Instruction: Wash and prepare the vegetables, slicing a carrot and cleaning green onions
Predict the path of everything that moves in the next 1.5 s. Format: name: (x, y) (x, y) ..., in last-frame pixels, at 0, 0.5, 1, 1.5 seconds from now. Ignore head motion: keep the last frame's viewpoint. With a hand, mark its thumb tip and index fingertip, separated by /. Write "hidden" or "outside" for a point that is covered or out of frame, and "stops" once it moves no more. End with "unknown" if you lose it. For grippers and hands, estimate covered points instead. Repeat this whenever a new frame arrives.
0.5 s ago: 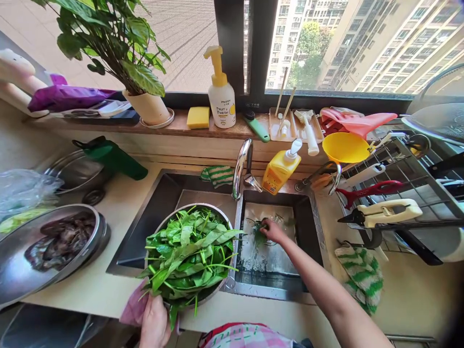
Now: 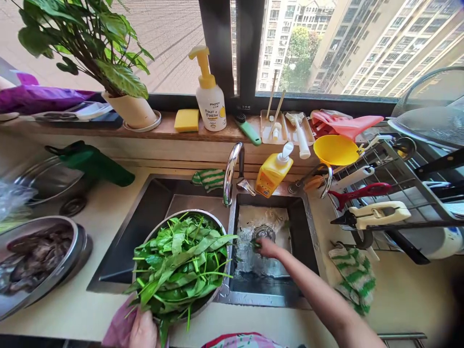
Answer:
metal bowl of leafy greens: (182, 264) (186, 268) (201, 269) (208, 280)
small handful of green leaves: (256, 245) (264, 221) (270, 228) hidden
left hand: (156, 304)/(160, 288) (150, 307)/(154, 293) (163, 305)/(169, 289) (172, 306)/(177, 288)
right hand: (258, 249)/(257, 246) (262, 222)/(261, 221) (269, 241)/(269, 239) (194, 316)/(178, 287)

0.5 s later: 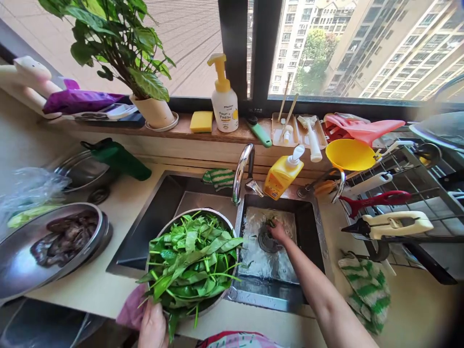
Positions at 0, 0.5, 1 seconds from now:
metal bowl of leafy greens: (193, 262) (207, 264) (213, 275)
left hand: (159, 294)/(163, 282) (171, 294)/(177, 280) (179, 296)/(184, 280)
right hand: (269, 225)/(268, 224) (275, 243)/(275, 242) (199, 306)/(186, 276)

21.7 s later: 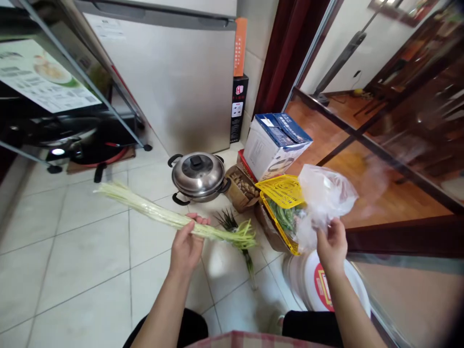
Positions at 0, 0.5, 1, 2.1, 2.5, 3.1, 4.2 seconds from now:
bunch of celery: (178, 220) (73, 232) outside (237, 270) (240, 267) (308, 257) (286, 249)
large clear plastic bag: (326, 195) (211, 263) (205, 301) (221, 298) (221, 296) (219, 284) (243, 283)
yellow perforated plastic lid: (281, 190) (229, 217) (215, 237) stops
left hand: (195, 221)/(195, 217) (147, 232)/(142, 230) (82, 274)/(87, 266) (197, 238)/(194, 229) (199, 233)/(196, 227) (207, 243)/(202, 246) (233, 259)/(235, 250)
right hand: (316, 228)/(326, 219) (234, 290)/(228, 268) (217, 297)/(212, 284) (269, 247)/(271, 240) (273, 243)/(273, 235) (299, 245)/(306, 234) (271, 246)/(270, 233)

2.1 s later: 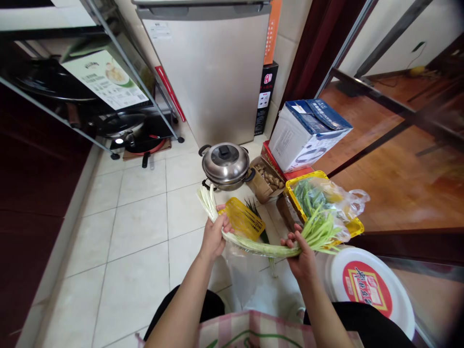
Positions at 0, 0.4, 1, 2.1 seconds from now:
bunch of celery: (265, 247) (268, 245) (339, 248) (317, 234)
large clear plastic bag: (248, 271) (248, 269) (242, 264) (267, 263)
left hand: (229, 214)/(226, 207) (231, 210)/(226, 205) (232, 224)/(228, 227) (261, 238)/(261, 231)
right hand: (297, 232)/(297, 227) (301, 229)/(300, 222) (330, 233)/(339, 224) (301, 229)/(299, 218)

